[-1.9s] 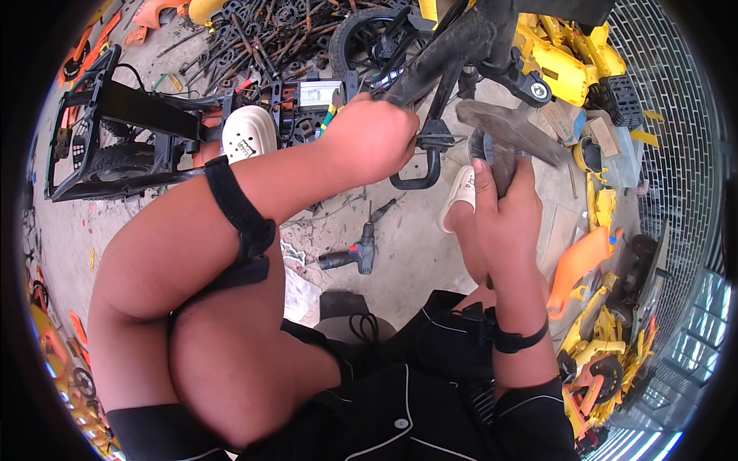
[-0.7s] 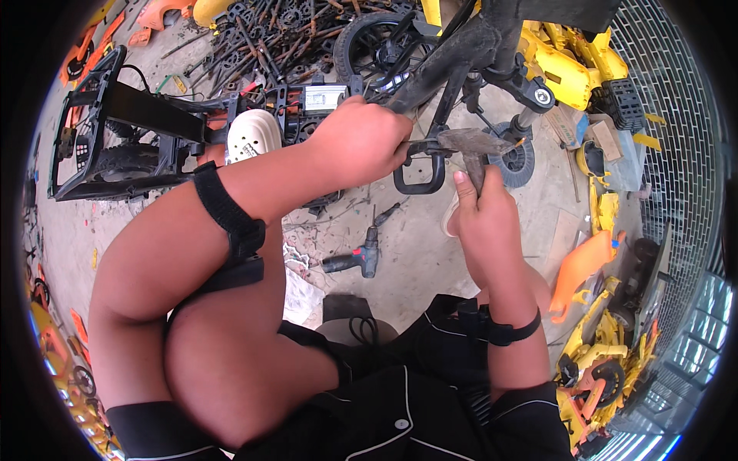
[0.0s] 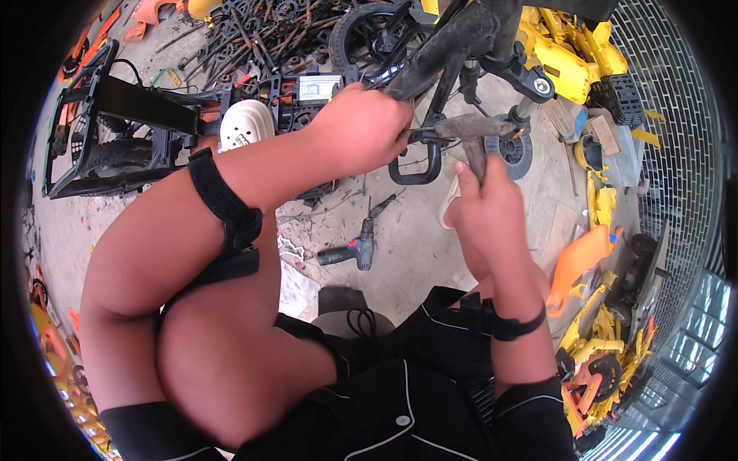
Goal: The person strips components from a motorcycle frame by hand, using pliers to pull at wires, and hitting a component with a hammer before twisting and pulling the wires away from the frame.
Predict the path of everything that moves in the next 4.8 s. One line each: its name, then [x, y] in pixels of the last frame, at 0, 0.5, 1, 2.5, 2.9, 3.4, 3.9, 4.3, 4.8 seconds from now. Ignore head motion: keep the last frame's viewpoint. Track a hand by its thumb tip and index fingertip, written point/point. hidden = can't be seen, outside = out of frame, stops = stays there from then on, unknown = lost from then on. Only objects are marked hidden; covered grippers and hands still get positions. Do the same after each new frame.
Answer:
metal hammer: [475, 157] [470, 159] [501, 156] [501, 167] [471, 160] [494, 156] [474, 161] [472, 163] [488, 165]
gray sheathed cable: [422, 129] [425, 129] [429, 129] [436, 130] [429, 131] [445, 129] [428, 131] stops
left hand: [399, 133]/[387, 134] [405, 135]/[390, 136] [406, 136]/[392, 137] [402, 139]/[390, 138] [409, 138]/[396, 137] [414, 137]/[402, 138] [405, 138]/[395, 137] [409, 136]/[401, 136] [412, 137]/[405, 138]
right hand: [460, 163]/[479, 167] [454, 165]/[475, 172] [468, 159]/[486, 165] [476, 167]/[495, 171] [457, 165]/[479, 172] [472, 164]/[494, 165] [458, 169]/[479, 169] [459, 169]/[478, 169] [468, 170]/[487, 171]

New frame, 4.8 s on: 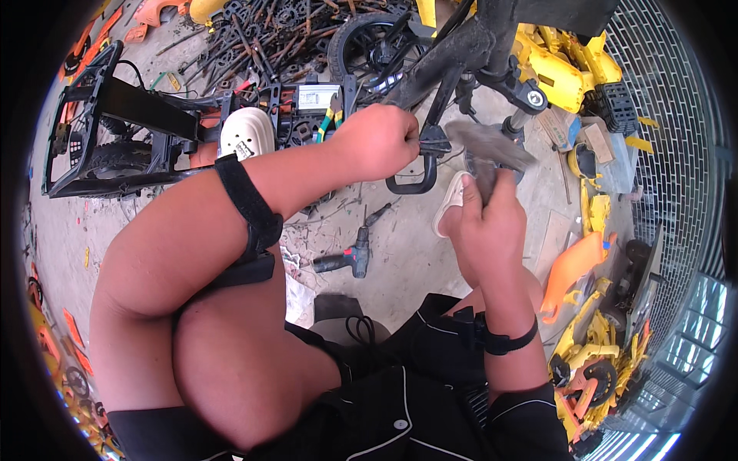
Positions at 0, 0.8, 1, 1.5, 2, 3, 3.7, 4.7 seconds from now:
metal hammer: [485, 177] [471, 172] [472, 176] [484, 179] [474, 174] [355, 137] [406, 326] [406, 326]
gray sheathed cable: [432, 143] [433, 150] [433, 151] [433, 140] [417, 135] [413, 105] [494, 170] outside
left hand: [412, 148]/[405, 150] [416, 150]/[409, 156] [415, 151]/[408, 156] [404, 146]/[400, 152] [392, 136]/[384, 144] [379, 94]/[374, 103] [454, 185]/[444, 180] outside
right hand: [466, 182]/[484, 183] [461, 181]/[480, 180] [460, 182]/[479, 181] [462, 182]/[480, 179] [457, 185]/[473, 185] [324, 155]/[330, 141] [540, 153]/[516, 142] outside

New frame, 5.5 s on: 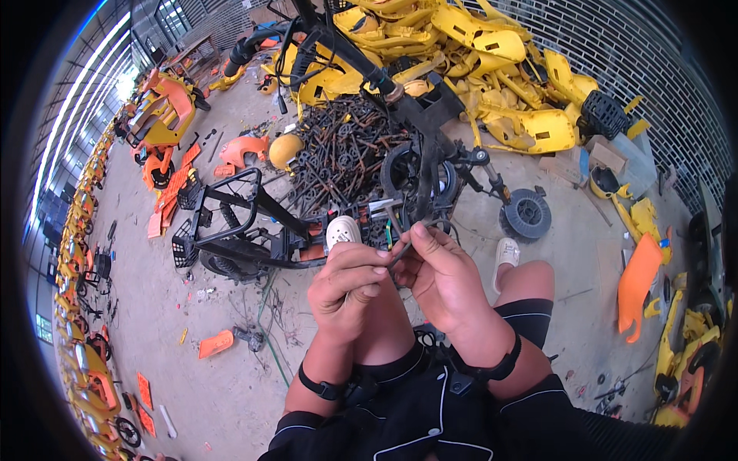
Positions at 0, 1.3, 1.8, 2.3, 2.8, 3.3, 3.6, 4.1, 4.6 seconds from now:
gray sheathed cable: [406, 249] [421, 244] [425, 245] [492, 210] [453, 238] [450, 243] [474, 219] [476, 182] [459, 105]
thin pink wire: hidden [374, 277] [377, 279] [375, 261] [367, 259] [375, 263] [419, 266] hidden hidden
left hand: [384, 284]/[384, 274] [349, 285]/[352, 289] [337, 284]/[341, 290] [318, 279]/[323, 278] [292, 269]/[307, 274] [304, 274]/[321, 281] [401, 302]/[404, 294] [401, 296]/[397, 261] [416, 245]/[430, 236]
right hand: [424, 225]/[409, 235] [420, 240]/[411, 249] [440, 228]/[429, 238] [516, 191]/[504, 197] [482, 213]/[469, 221] [471, 218]/[458, 227] [439, 244]/[439, 240] [505, 205]/[483, 214] [577, 75]/[531, 73]

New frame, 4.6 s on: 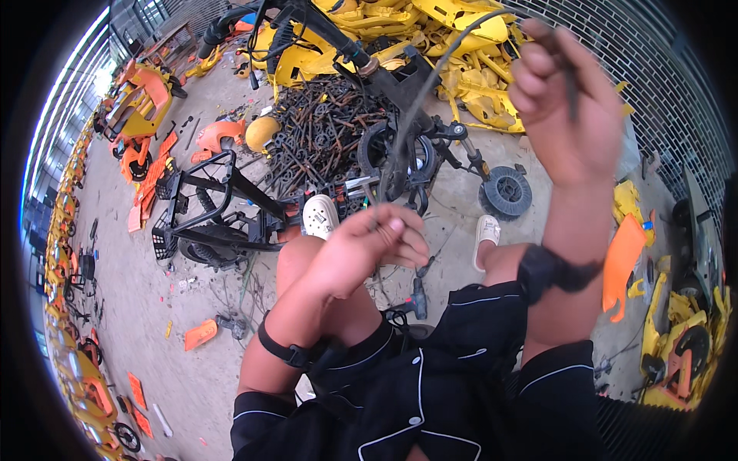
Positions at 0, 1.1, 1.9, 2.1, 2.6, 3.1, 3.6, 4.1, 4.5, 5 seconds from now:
gray sheathed cable: [436, 71] [401, 225] [357, 159] [372, 192] [390, 203] [387, 212] [390, 211] [389, 207] [395, 210] [400, 206]
left hand: [395, 217]/[409, 208] [274, 204]/[278, 192] [374, 228]/[380, 222] [378, 232]/[380, 226] [390, 230]/[389, 217] [395, 227]/[390, 220] [397, 228]/[392, 222] [393, 230]/[389, 225] [399, 232]/[392, 227] [400, 230]/[393, 228]
right hand: [560, 42]/[511, 38] [401, 219]/[406, 210] [378, 232]/[378, 221] [394, 214]/[388, 199] [407, 219]/[401, 207] [412, 212]/[413, 208] [420, 210]/[415, 200] [413, 219]/[406, 200] [418, 220]/[406, 209] [430, 200]/[428, 191]

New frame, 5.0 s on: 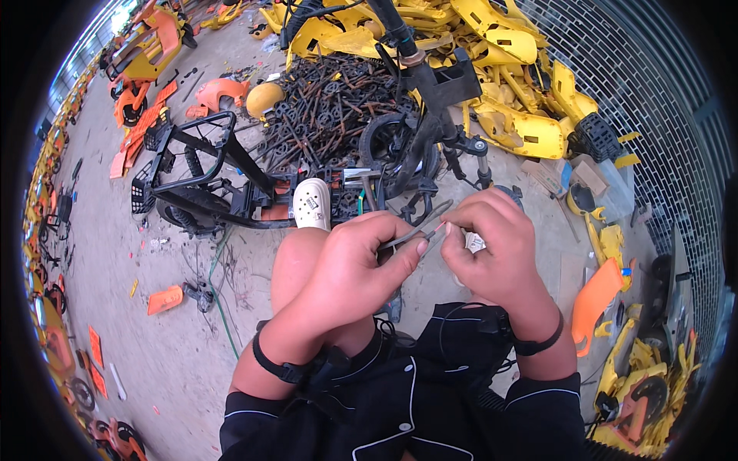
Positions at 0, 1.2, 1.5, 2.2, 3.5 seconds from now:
gray sheathed cable: [423, 225] [418, 228] [416, 232] [419, 243] [411, 234]
right hand: [456, 224]/[460, 216] [437, 251]/[429, 235] [436, 248]/[437, 237] [453, 235]/[460, 231] [440, 259]/[440, 249]

